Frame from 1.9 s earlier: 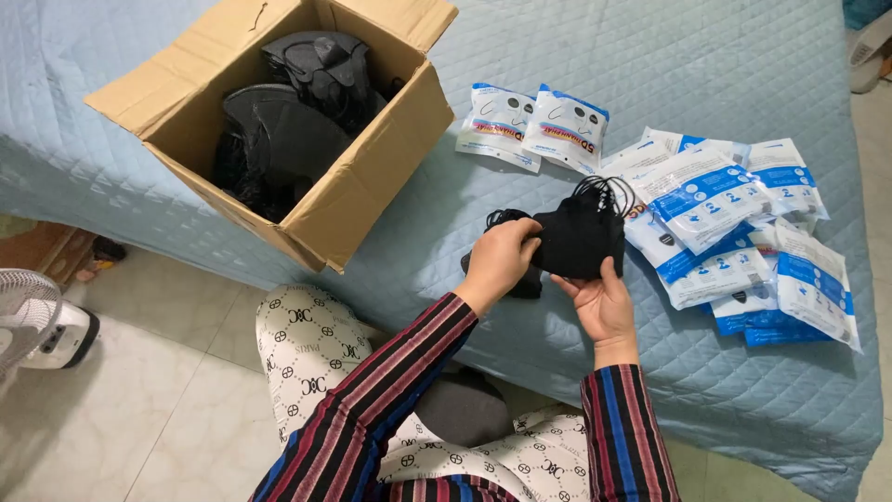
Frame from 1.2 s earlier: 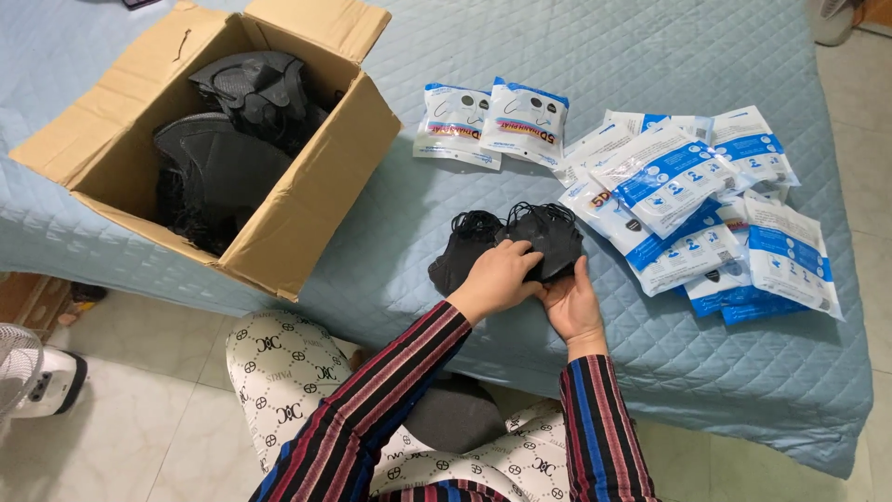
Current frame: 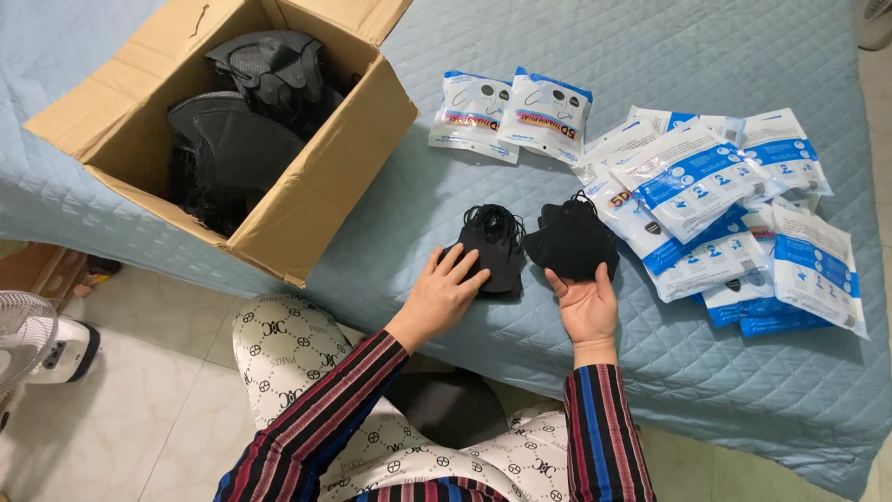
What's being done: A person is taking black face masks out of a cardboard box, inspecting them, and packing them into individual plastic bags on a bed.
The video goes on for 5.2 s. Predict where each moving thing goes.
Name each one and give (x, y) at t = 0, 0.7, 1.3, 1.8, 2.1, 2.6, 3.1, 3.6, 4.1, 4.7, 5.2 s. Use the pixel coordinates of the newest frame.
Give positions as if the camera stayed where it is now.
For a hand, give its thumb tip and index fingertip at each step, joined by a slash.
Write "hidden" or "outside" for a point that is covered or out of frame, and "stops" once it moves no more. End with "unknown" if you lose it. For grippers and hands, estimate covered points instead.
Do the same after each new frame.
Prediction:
left hand: (473, 284)/(486, 268) (475, 301)/(469, 221) (478, 290)/(461, 217) (507, 288)/(527, 236) (531, 279)/(549, 252) (535, 267)/(543, 255) (450, 165)/(453, 156) (477, 262)/(485, 263) (476, 286)/(481, 272) (531, 280)/(540, 249) (527, 236)/(532, 230)
right hand: (605, 263)/(590, 242) (601, 263)/(583, 241) (610, 264)/(581, 245) (603, 267)/(577, 248) (603, 265)/(567, 252) (592, 266)/(564, 258) (602, 266)/(575, 253) (605, 267)/(578, 251) (598, 267)/(571, 252) (591, 266)/(562, 256) (589, 267)/(561, 258)

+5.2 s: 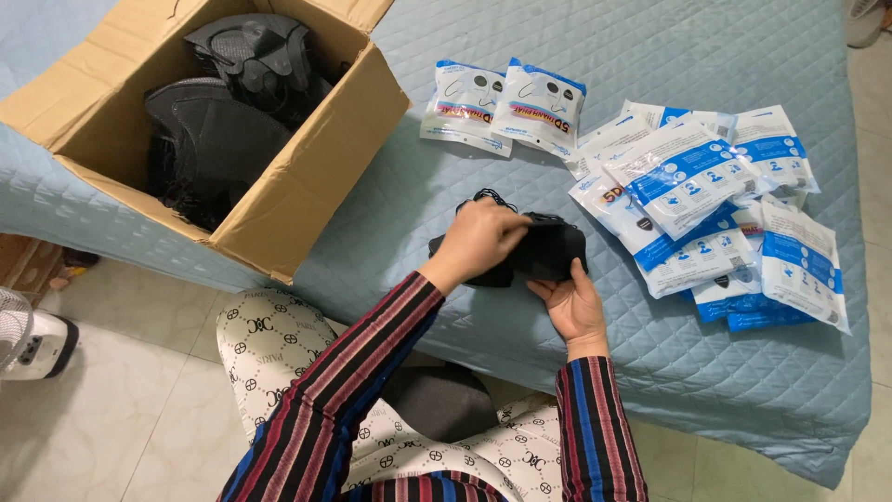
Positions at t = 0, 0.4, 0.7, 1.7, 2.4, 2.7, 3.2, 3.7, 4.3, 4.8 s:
left hand: (522, 231)/(527, 224) (470, 188)/(478, 173) (465, 256)/(472, 251) (477, 292)/(453, 211) (511, 288)/(512, 235) (526, 280)/(533, 249) (468, 168)/(471, 155) (470, 243)/(477, 235) (477, 271)/(481, 261) (471, 277)/(430, 205)
right hand: (583, 262)/(555, 253) (593, 260)/(569, 248) (593, 260)/(561, 251) (590, 260)/(558, 249) (585, 266)/(551, 260) (586, 265)/(552, 257) (586, 262)/(556, 257) (601, 261)/(567, 253) (595, 258)/(555, 251) (590, 258)/(553, 251)

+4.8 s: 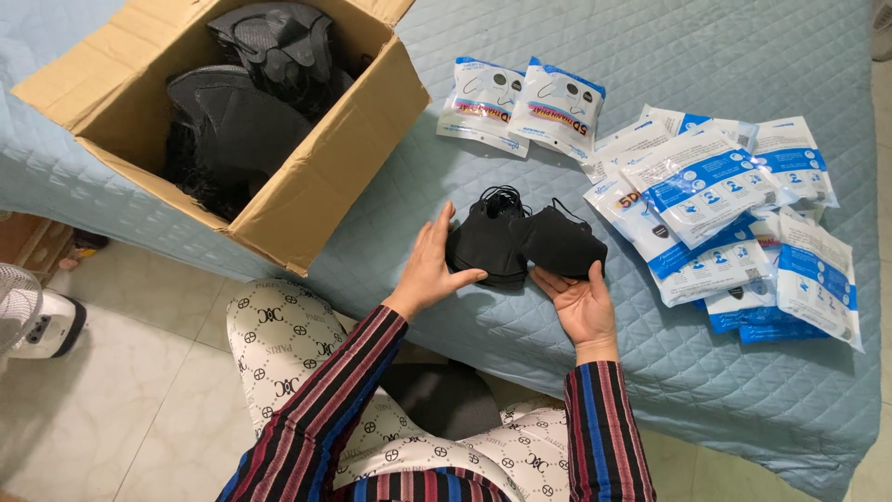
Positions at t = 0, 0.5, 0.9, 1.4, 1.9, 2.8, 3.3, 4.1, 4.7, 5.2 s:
stack of black face masks: (563, 243) (566, 243) (575, 234) (572, 233) (572, 227) (555, 225) (519, 226) (527, 235) (611, 242) (564, 235)
left hand: (484, 274)/(446, 201) (478, 259)/(446, 208) (480, 278)/(448, 226) (470, 289)/(439, 226) (465, 280)/(429, 210) (471, 224)/(468, 205) (479, 222)/(473, 204) (478, 219)/(478, 214) (445, 182)/(448, 178) (473, 234)/(463, 218)
right hand: (605, 259)/(567, 251) (608, 257)/(570, 248) (617, 245)/(578, 244) (607, 253)/(581, 235) (607, 247)/(581, 228) (594, 241)/(558, 238) (549, 247)/(529, 244) (563, 252)/(545, 248) (646, 261)/(625, 261) (594, 262)/(586, 257)

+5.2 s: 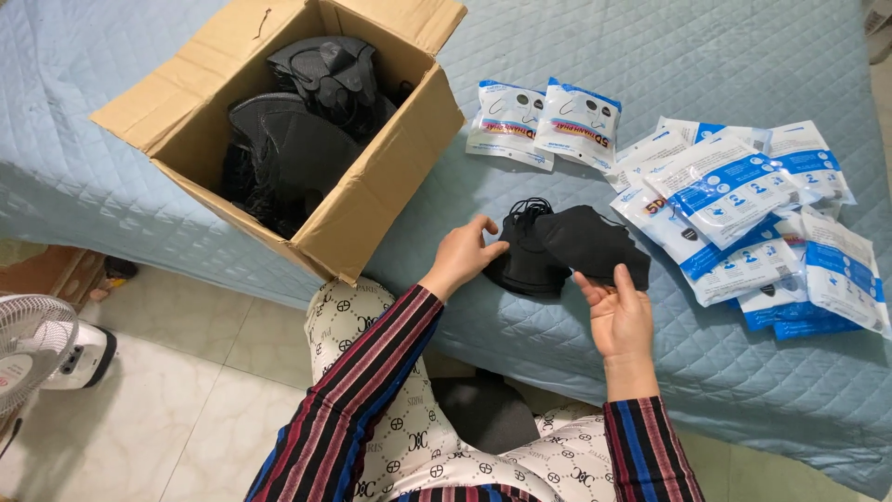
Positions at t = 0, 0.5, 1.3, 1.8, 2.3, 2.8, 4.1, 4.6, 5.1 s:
stack of black face masks: (592, 245) (550, 255) (631, 256) (554, 190) (592, 179) (608, 215) (546, 250) (694, 242) (608, 222)
left hand: (503, 248)/(491, 234) (505, 249)/(507, 233) (506, 291)/(515, 284) (499, 282)/(510, 278) (507, 254)/(520, 237) (499, 250)/(502, 229) (497, 244)/(499, 235) (503, 248)/(508, 239) (507, 247)/(498, 234)
right hand: (623, 270)/(615, 266) (571, 276)/(565, 274) (668, 273)/(638, 265) (594, 202)/(563, 202) (624, 195)/(602, 191) (639, 231)/(615, 226) (583, 255)/(571, 260) (704, 262)/(697, 253) (625, 240)/(622, 235)

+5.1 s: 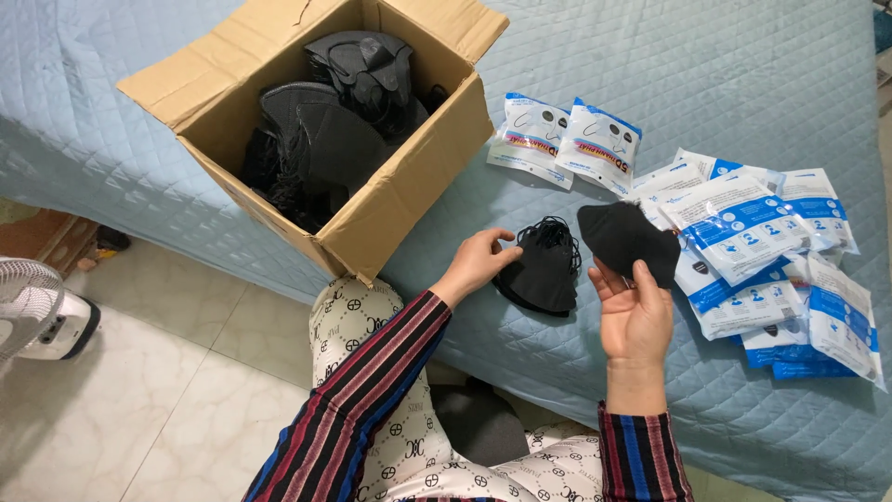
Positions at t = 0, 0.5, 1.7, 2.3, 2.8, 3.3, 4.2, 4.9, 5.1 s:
stack of black face masks: (627, 241) (548, 273) hidden hidden hidden hidden hidden hidden hidden
pile of black face masks: (539, 275) (539, 275) (542, 270) (551, 256) (565, 267) (548, 251) (524, 234) (538, 251) (539, 254)
left hand: (520, 256)/(511, 241) (507, 243)/(507, 240) (529, 278)/(503, 265) (539, 280)/(523, 200) (541, 271)/(504, 195) (535, 267)/(533, 244) (514, 238)/(511, 221) (543, 266)/(525, 219) (549, 273)/(542, 240)
right hand: (642, 261)/(641, 256) (555, 290)/(553, 288) (542, 284)/(576, 263) (548, 285)/(621, 244) (570, 286)/(578, 266) (622, 302)/(705, 274) (576, 263)/(604, 233) (550, 263)/(561, 246) (547, 263)/(556, 242)

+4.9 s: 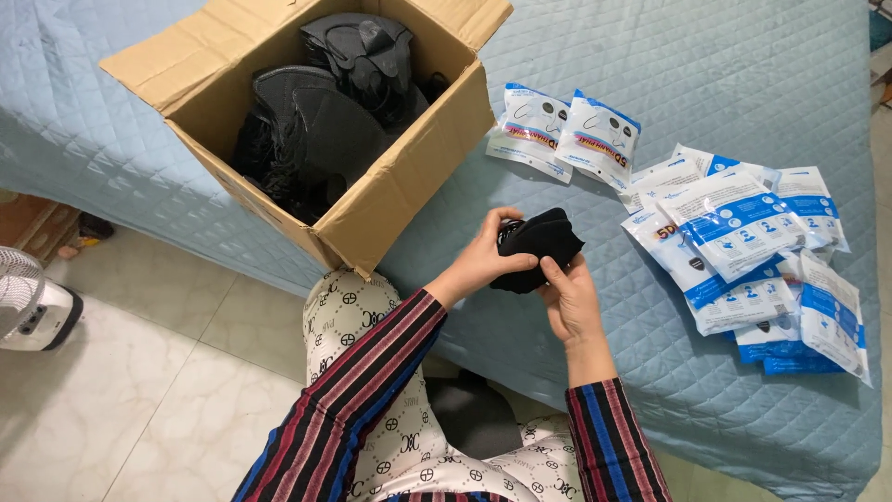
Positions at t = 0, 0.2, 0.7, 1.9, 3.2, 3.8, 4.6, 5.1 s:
pile of black face masks: (538, 250) (536, 252) (512, 244) (502, 232) (496, 227) (491, 223) (496, 233) (494, 211)
white and blue plastic bag: (734, 222) (734, 222) (728, 221) (585, 255) (597, 244) (540, 256) (536, 219) (673, 185)
left hand: (539, 264)/(521, 216) (545, 270)/(537, 237) (507, 255)/(504, 245) (516, 242)/(489, 224) (510, 238)/(493, 222) (508, 238)/(492, 226) (511, 246)/(488, 223) (488, 227)/(484, 202)
right hand: (545, 260)/(556, 243) (542, 260)/(552, 239) (687, 277)/(744, 241) (547, 290)/(541, 280) (671, 237)/(669, 241) (570, 299)/(579, 285) (555, 255)/(563, 262) (708, 225)/(712, 226)

